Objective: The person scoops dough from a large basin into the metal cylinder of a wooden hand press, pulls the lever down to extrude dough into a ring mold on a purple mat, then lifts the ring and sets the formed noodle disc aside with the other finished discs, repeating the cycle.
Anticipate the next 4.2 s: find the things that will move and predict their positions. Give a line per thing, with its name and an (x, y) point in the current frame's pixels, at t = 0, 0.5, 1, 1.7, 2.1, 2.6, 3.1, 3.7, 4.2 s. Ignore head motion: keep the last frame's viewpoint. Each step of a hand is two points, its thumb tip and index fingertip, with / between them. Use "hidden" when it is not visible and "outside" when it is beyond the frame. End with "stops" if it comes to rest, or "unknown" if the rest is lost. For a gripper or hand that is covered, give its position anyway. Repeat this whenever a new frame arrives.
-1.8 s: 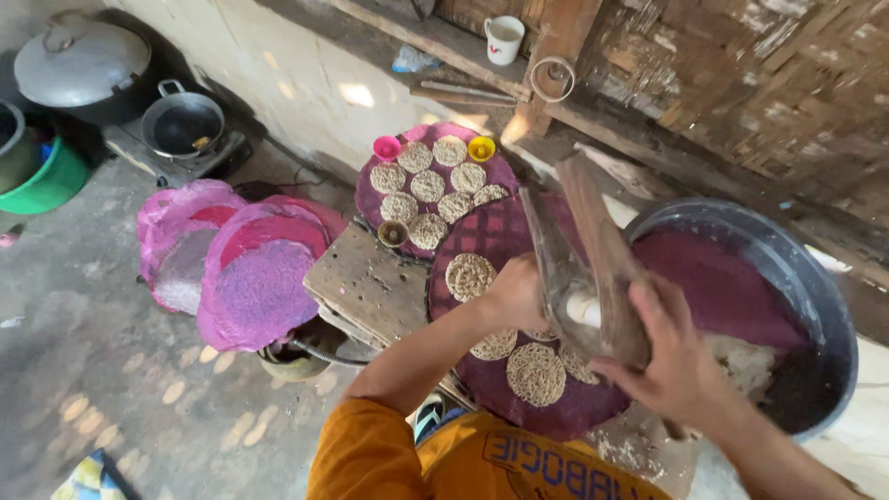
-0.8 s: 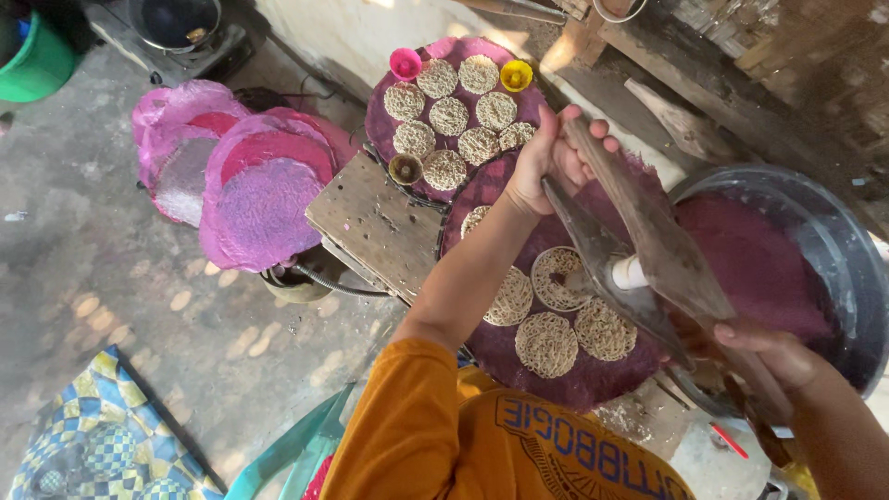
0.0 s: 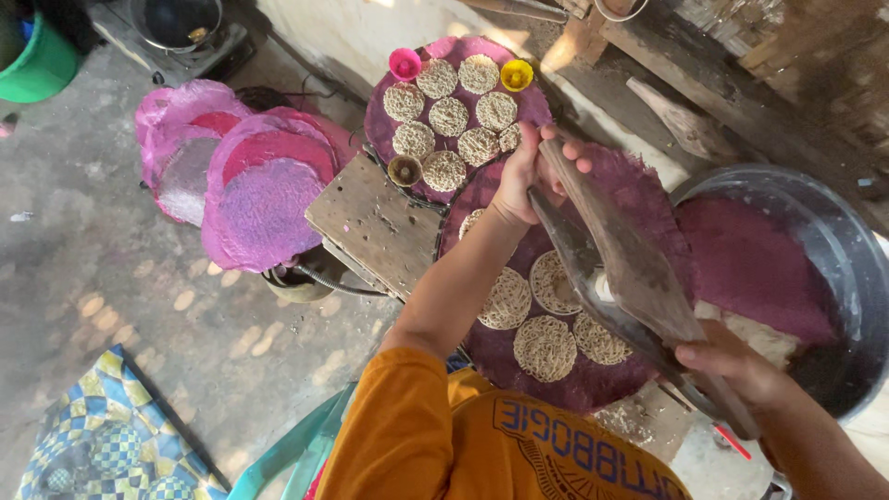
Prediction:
wooden press handle with white plunger: (639, 275) (616, 217) (346, 267) (350, 264) (324, 272) (333, 262) (350, 280) (370, 343) (598, 320)
wooden press handle with metal cylinder: (590, 289) (555, 225) (411, 283) (417, 286) (390, 284) (395, 276) (414, 294) (436, 362) (533, 329)
white ring mold: (558, 282) (558, 282) (551, 277) (549, 277) (635, 270) (533, 345) stops
large round purple mat tray: (563, 275) (563, 275) (563, 275) (563, 275) (563, 275) (559, 272) (553, 267) (554, 279) (563, 294)
left hand: (522, 123)/(555, 131) (566, 245)/(552, 206) (426, 282)/(432, 259) (425, 288)/(426, 275) (418, 274)/(415, 268) (421, 273)/(420, 262) (420, 304)/(422, 273) (425, 361)/(435, 299) (558, 340)/(554, 290)
right hand: (686, 353)/(650, 335) (686, 316)/(605, 275) (580, 265)/(589, 265) (579, 266)/(584, 267) (664, 266)/(670, 260) (668, 250)/(675, 261) (646, 331)/(637, 329) (636, 347)/(629, 343) (722, 483)/(624, 416)

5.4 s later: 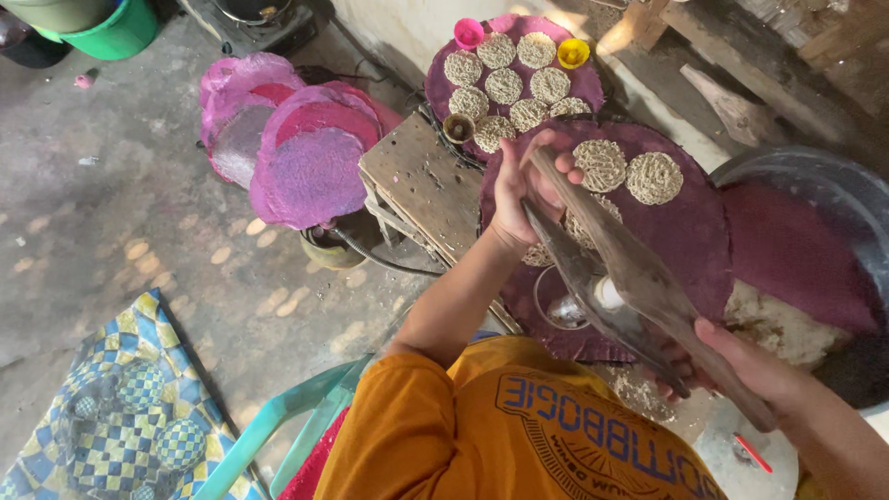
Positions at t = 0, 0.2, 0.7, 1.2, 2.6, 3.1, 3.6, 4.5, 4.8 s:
wooden press handle with white plunger: (642, 278) (623, 264) (644, 290) (622, 289) (413, 238) (427, 231) (642, 240) (658, 264) (655, 246)
wooden press handle with metal cylinder: (590, 292) (579, 275) (599, 298) (581, 290) (456, 281) (466, 276) (601, 244) (624, 272) (624, 255)
white ring mold: (565, 297) (565, 297) (565, 297) (565, 297) (569, 285) (598, 280) (603, 278) (613, 275) (613, 275)
left hand: (497, 141)/(550, 139) (485, 118)/(537, 117) (527, 142)/(561, 159) (505, 132)/(542, 150) (474, 225)/(472, 204) (484, 230)/(483, 214) (597, 247)/(574, 231) (567, 104)/(620, 110) (579, 73)/(635, 84)
right hand: (697, 319)/(644, 343) (670, 300)/(638, 335) (699, 344)/(683, 372) (665, 338)/(661, 365) (608, 281)/(611, 287) (634, 280)/(644, 285) (676, 306)/(601, 321) (695, 295)/(674, 344) (683, 288)/(670, 319)

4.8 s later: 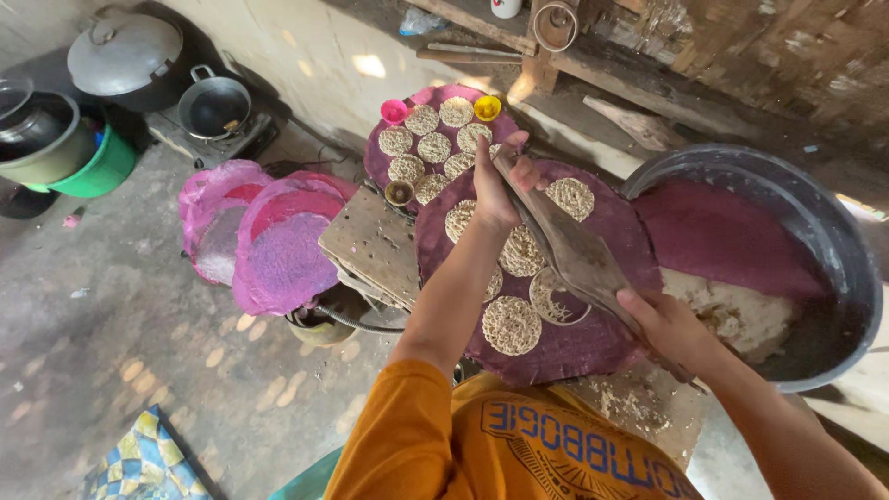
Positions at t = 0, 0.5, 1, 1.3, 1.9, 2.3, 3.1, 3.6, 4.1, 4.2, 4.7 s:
wooden press handle with white plunger: (586, 261) (605, 261) (648, 248) (665, 222) (853, 353) (882, 332) (652, 348) (667, 354) (675, 354) (664, 351) (710, 363)
wooden press handle with metal cylinder: (563, 275) (582, 270) (618, 256) (631, 233) (699, 315) (608, 248) (550, 319) (561, 330) (589, 318) (591, 315) (707, 310)
wooden-handled dough spatula: hidden hidden hidden hidden hidden hidden (794, 372) (777, 362) (783, 377) (798, 377) (887, 344)
left hand: (478, 131)/(525, 130) (524, 143)/(580, 148) (593, 253)/(564, 280) (630, 243)/(626, 190) (623, 313)/(628, 301) (648, 282)/(707, 209) (586, 342)/(598, 308) (590, 327)/(611, 275) (609, 356)/(634, 299) (608, 357)/(627, 307) (698, 322)/(714, 283)
right hand: (624, 294)/(626, 325) (641, 306)/(639, 319) (682, 303)/(659, 322) (698, 288)/(658, 315) (782, 337)/(804, 341) (886, 370)/outside (779, 366)/(782, 366) (764, 347)/(765, 351) (755, 369)/(777, 378) (782, 374)/(796, 380) outside

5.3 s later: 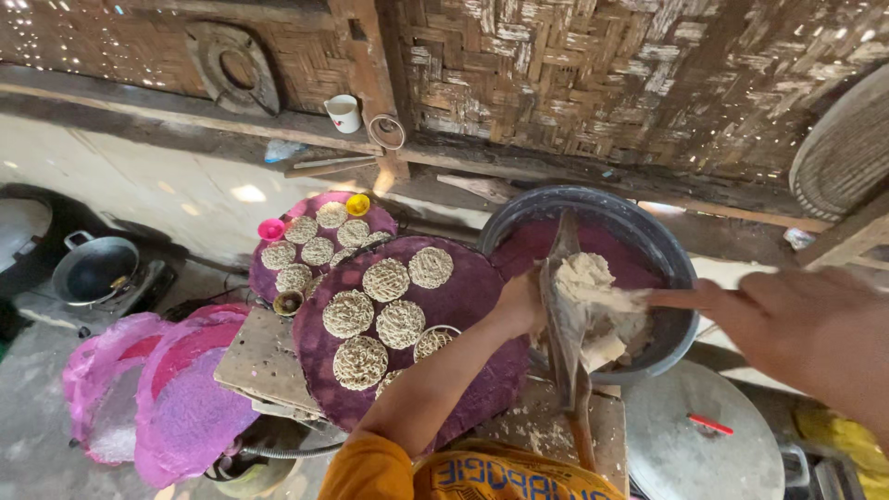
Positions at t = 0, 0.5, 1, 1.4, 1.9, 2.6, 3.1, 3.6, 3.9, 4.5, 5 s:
wooden press handle with white plunger: (583, 364) (564, 363) (555, 363) (562, 351) (561, 370) (559, 364) (589, 337) (577, 337) (535, 326) (561, 353) (479, 312)
wooden press handle with metal cylinder: (563, 294) (569, 308) (538, 280) (566, 291) (557, 292) (569, 295) (571, 269) (560, 262) (490, 246) (413, 329) (447, 340)
wooden-handled dough spatula: (667, 299) (671, 299) (694, 270) (707, 287) (689, 300) (696, 309) (655, 290) (637, 300) (668, 310) hidden hidden
left hand: (560, 293)/(548, 270) (563, 313)/(565, 290) (549, 291)/(541, 270) (560, 297)/(564, 274) (559, 296)/(559, 270) (561, 305)/(565, 281) (552, 264)/(544, 245) (550, 275)/(542, 241) (510, 259)/(513, 241) (437, 362)/(413, 257) (466, 363)/(461, 318)
right hand: (738, 316)/(698, 278) (712, 306)/(671, 284) (736, 290)/(697, 268) (732, 299)/(736, 279) (671, 317)/(627, 285) (672, 331)/(630, 294) (647, 297)/(669, 276) (629, 305)/(644, 287) (673, 332)/(689, 316) (615, 364)/(534, 341) (496, 417)/(503, 321)

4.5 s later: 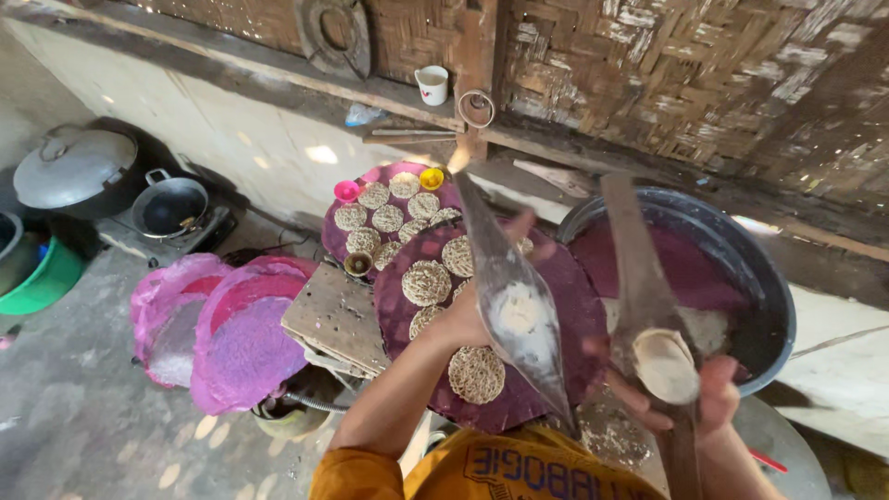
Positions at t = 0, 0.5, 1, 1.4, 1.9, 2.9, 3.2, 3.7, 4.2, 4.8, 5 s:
wooden press handle with white plunger: (660, 358) (579, 302) (588, 298) (759, 404) (654, 291) (633, 322) (595, 329) (626, 316) (442, 319) (357, 360) (353, 359)
wooden press handle with metal cylinder: (517, 308) (526, 325) (531, 310) (606, 392) (584, 325) (580, 342) (548, 346) (571, 341) (437, 337) (414, 365) (410, 365)
left hand: (537, 345)/(527, 237) (542, 351)/(545, 306) (550, 333)/(551, 296) (560, 330)/(598, 169) (567, 241)/(562, 175) (499, 223)/(525, 220) (467, 225)/(494, 226) (465, 215)/(516, 207) (451, 330)/(442, 281) (374, 357)/(385, 311) (377, 353)/(388, 308)
right hand: (724, 379)/(628, 341) (579, 410)/(614, 315) (668, 375)/(610, 298) (702, 385)/(631, 357) (696, 367)/(629, 359) (700, 394)/(658, 385) (661, 397)/(619, 378) (690, 387)/(653, 396) (553, 371)/(556, 311) (552, 373)/(550, 321) (567, 350)/(571, 342)

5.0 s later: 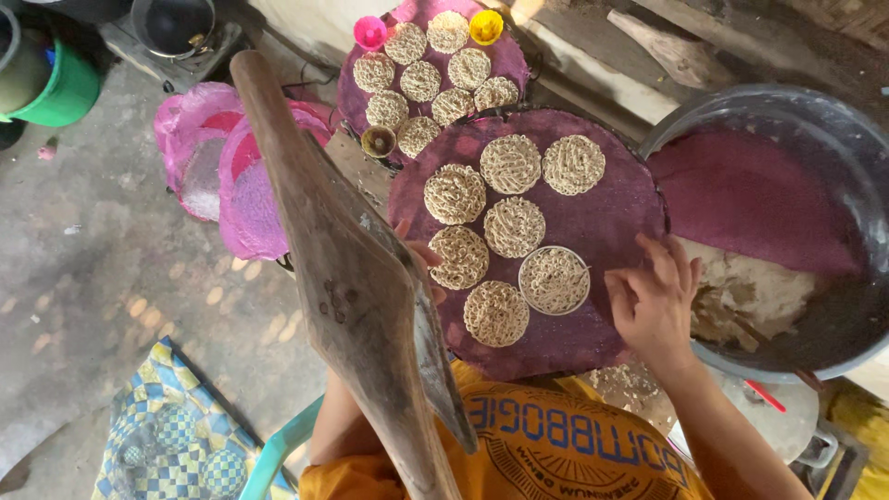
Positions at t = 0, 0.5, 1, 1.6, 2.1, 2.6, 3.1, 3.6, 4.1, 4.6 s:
wooden press handle with white plunger: (350, 292) (355, 284) (349, 272) (346, 267) (531, 211) (746, 193) (685, 193) (650, 174) (648, 200) (637, 200)
wooden press handle with metal cylinder: (417, 306) (418, 304) (409, 296) (403, 289) (465, 228) (631, 206) (626, 214) (603, 198) (613, 219) (605, 218)
white ring mold: (553, 281) (551, 279) (546, 271) (584, 220) (573, 220) stops
left hand: (377, 293)/(398, 226) (371, 284)/(395, 225) (368, 279)/(393, 227) (362, 273)/(386, 226) (502, 246)/(486, 201) (575, 145)/(650, 54) (508, 32)/(581, 7) (482, 8)/(546, 3) (504, 44)/(557, 52) (493, 43)/(545, 55)
right hand: (605, 282)/(612, 273) (587, 278)/(596, 280) (585, 269)/(594, 272) (616, 226)/(626, 223) (625, 279)/(583, 239) (769, 270)/(642, 259) (738, 223)/(697, 241) (701, 208)/(667, 246) (703, 236)/(683, 257) (671, 234)/(664, 263)

